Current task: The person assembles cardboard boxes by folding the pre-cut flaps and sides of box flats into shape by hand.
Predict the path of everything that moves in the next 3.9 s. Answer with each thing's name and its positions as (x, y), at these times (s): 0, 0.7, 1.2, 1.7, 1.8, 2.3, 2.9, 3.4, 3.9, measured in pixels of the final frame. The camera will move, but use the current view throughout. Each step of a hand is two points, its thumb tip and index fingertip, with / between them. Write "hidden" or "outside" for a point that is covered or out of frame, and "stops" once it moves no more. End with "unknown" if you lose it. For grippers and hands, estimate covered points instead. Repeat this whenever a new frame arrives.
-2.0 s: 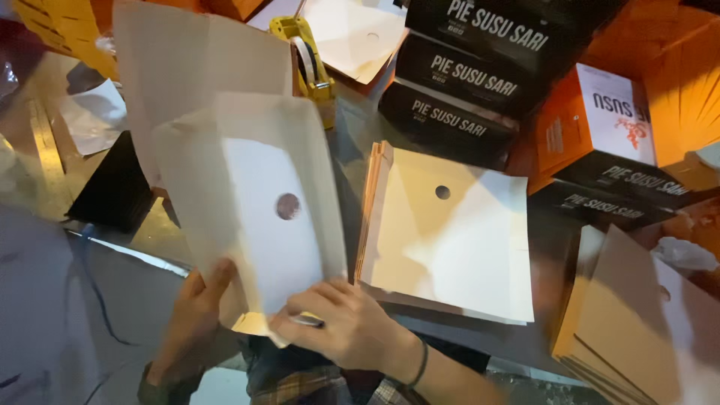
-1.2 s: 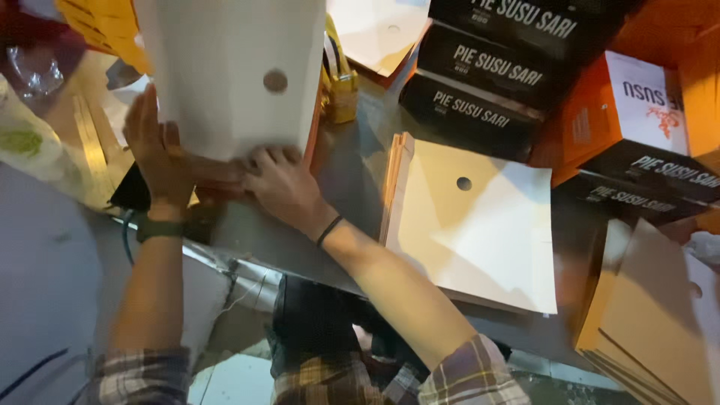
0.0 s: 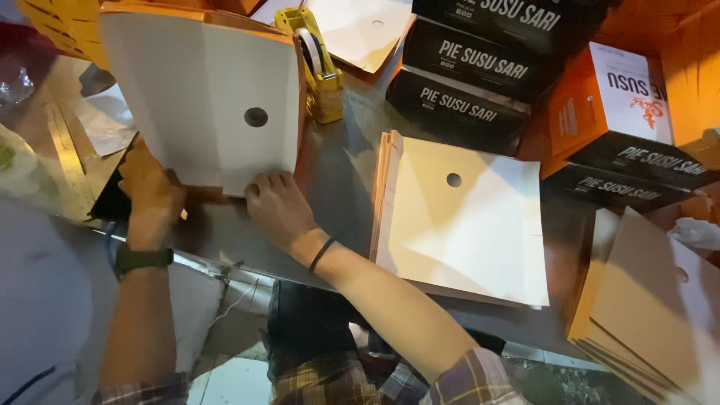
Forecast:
folded white and orange box blank with round hole: (208, 104) (221, 123) (218, 119) (234, 120) stops
black smartphone: (110, 197) (110, 197) (110, 197) (110, 197) (110, 197) (148, 166) (143, 170) (111, 144) (108, 160)
left hand: (171, 178)/(152, 139) (224, 191)/(221, 180) (226, 193)/(226, 195) (189, 199)/(191, 199) (161, 200)/(150, 192) (160, 183)/(127, 156) (168, 186)/(122, 156) (132, 166)/(71, 143) (171, 198)/(129, 169)
right hand: (262, 194)/(260, 199) (279, 236)/(271, 202) (287, 242)/(274, 207) (281, 257)/(272, 231) (291, 257)/(265, 235) (285, 259)/(271, 246) stops

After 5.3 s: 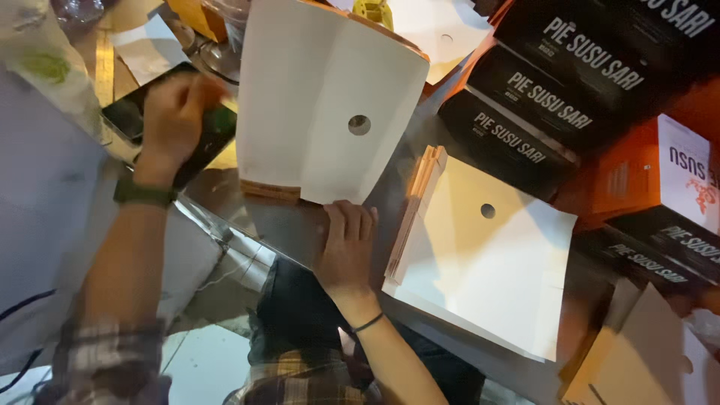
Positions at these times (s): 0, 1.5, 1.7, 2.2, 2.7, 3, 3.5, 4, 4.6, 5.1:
clear plastic cup with black straw: (231, 25) (138, 68) (150, 85) (171, 84) (178, 80) stops
left hand: (204, 75)/(228, 94) (163, 92)/(173, 87) (153, 114)/(167, 105) (220, 114)/(197, 92) (239, 176)/(221, 168) (255, 274)/(253, 277) (283, 272)/(286, 265) (304, 263)/(299, 264) (294, 293)/(294, 279) (450, 364)/(435, 376)
right hand: (326, 226)/(326, 210) (316, 221)/(319, 199) (319, 225)/(321, 200) (320, 226)/(322, 199) (323, 226)/(324, 197) (309, 335)/(292, 329) (359, 306)/(356, 314) (348, 320)/(349, 314) (334, 331)/(339, 320) (458, 321)/(467, 294)

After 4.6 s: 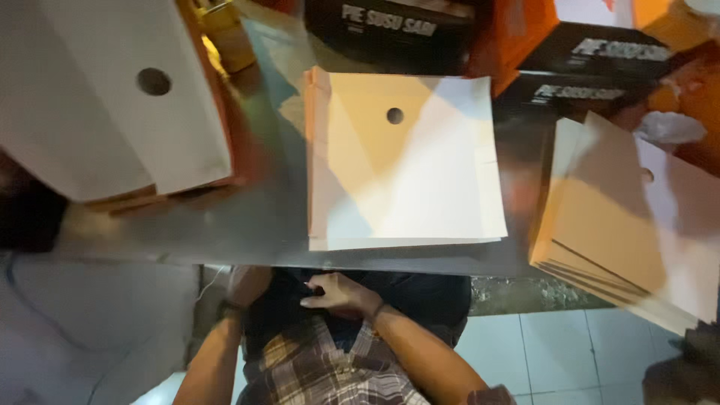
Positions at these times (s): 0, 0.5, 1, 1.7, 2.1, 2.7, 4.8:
white and orange box flat with round hole: (407, 160) (407, 160) (404, 163) (408, 164) (409, 165) (408, 163) (434, 172)
left hand: (269, 280)/(263, 268) (357, 311)/(356, 326) (403, 106)/(407, 96) (319, 69)/(316, 48) (318, 68)/(320, 51) (318, 69)/(318, 57) (324, 66)/(330, 63)
right hand: (301, 304)/(309, 290) (386, 251)/(382, 221) (391, 227)/(388, 219) (402, 233)/(396, 223) (409, 246)/(401, 223) (419, 232)/(403, 217) (446, 253)/(439, 237)

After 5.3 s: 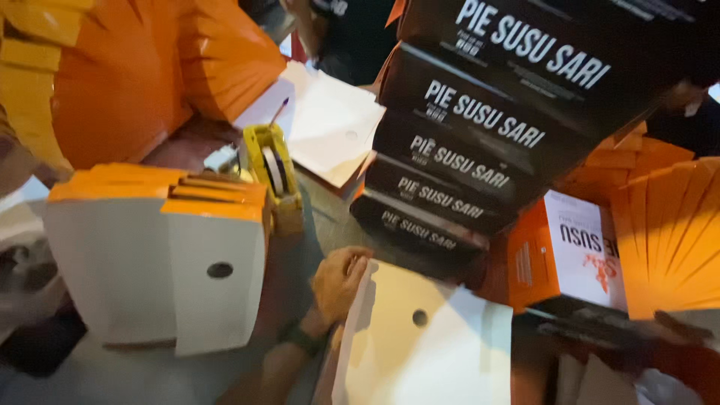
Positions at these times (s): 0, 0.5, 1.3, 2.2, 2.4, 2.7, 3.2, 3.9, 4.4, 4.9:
white and orange box flat with round hole: (428, 351) (430, 362) (435, 370) (433, 373) (430, 372) (425, 374) (422, 375) (423, 385) outside outside
left hand: (364, 264)/(368, 259) (364, 261)/(372, 259) (370, 265)/(378, 263) (348, 279)/(359, 268) (353, 282)/(357, 263) (360, 287)/(369, 274) (364, 294)/(370, 272) (365, 302)/(379, 286) (382, 338)/(399, 329) (352, 354)/(348, 360)

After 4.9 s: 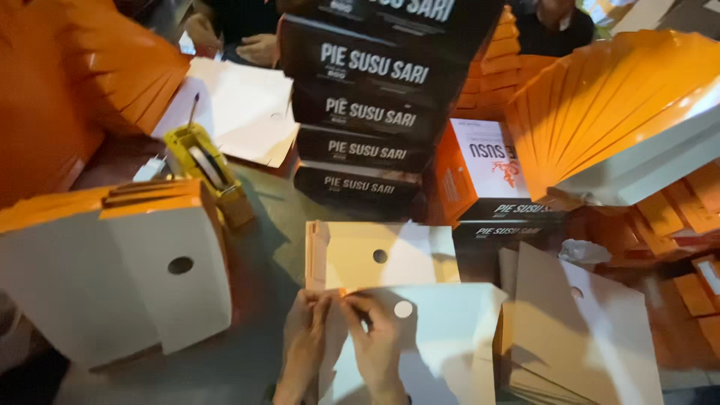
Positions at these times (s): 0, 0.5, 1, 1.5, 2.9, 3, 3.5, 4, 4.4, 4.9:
white and orange box flat with round hole: (414, 354) (414, 350) (405, 351) (409, 350) (407, 348) (404, 342) (406, 338) (408, 341) (406, 339) (398, 350)
left hand: (324, 298)/(323, 305) (336, 299)/(337, 307) (330, 297)/(333, 300) (324, 306)/(331, 303) (333, 299)/(336, 302) (333, 299)/(335, 302) (332, 310)/(333, 307) (332, 308)/(332, 307) (330, 306)/(332, 306) (325, 306)/(332, 302)
right hand: (344, 304)/(344, 300) (352, 306)/(350, 303) (350, 306)/(349, 305) (349, 307)/(348, 308) (343, 301)/(343, 300) (341, 300)/(343, 302) (336, 300)/(342, 301) (338, 300)/(342, 306) (334, 292)/(353, 287) (334, 312)/(332, 312)

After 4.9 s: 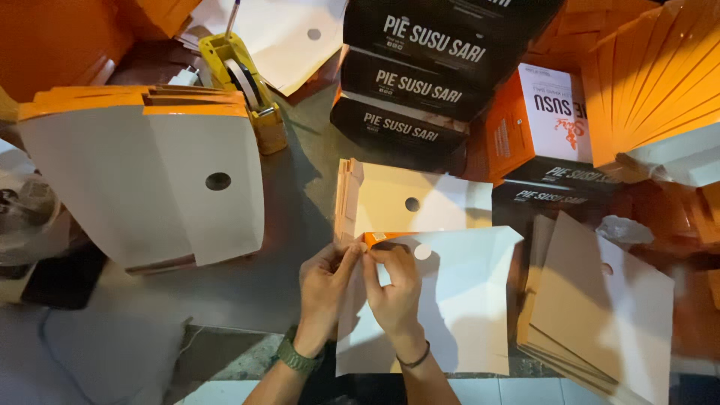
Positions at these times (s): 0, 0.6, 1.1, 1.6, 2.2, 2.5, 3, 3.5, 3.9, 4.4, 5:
white and orange box flat with round hole: (428, 299) (427, 300) (429, 296) (439, 292) (442, 248) (444, 247) (437, 247) (430, 258) (458, 254) (403, 240) (453, 225)
left hand: (358, 246)/(364, 243) (368, 255)/(369, 256) (371, 259)/(371, 259) (391, 276)/(392, 254) (377, 255)/(387, 211) (373, 262)/(370, 230) (383, 281)/(380, 254) (387, 273)/(381, 251) (392, 260)/(392, 259) (336, 226)/(342, 234) (388, 264)/(387, 246)
right hand: (367, 253)/(364, 253) (370, 257)/(371, 254) (371, 259)/(374, 254) (379, 268)/(375, 264) (389, 247)/(392, 225) (386, 247)/(391, 234) (382, 258)/(378, 242) (396, 266)/(400, 242) (402, 261)/(399, 256) (473, 253)/(471, 250) (418, 254)/(430, 222)

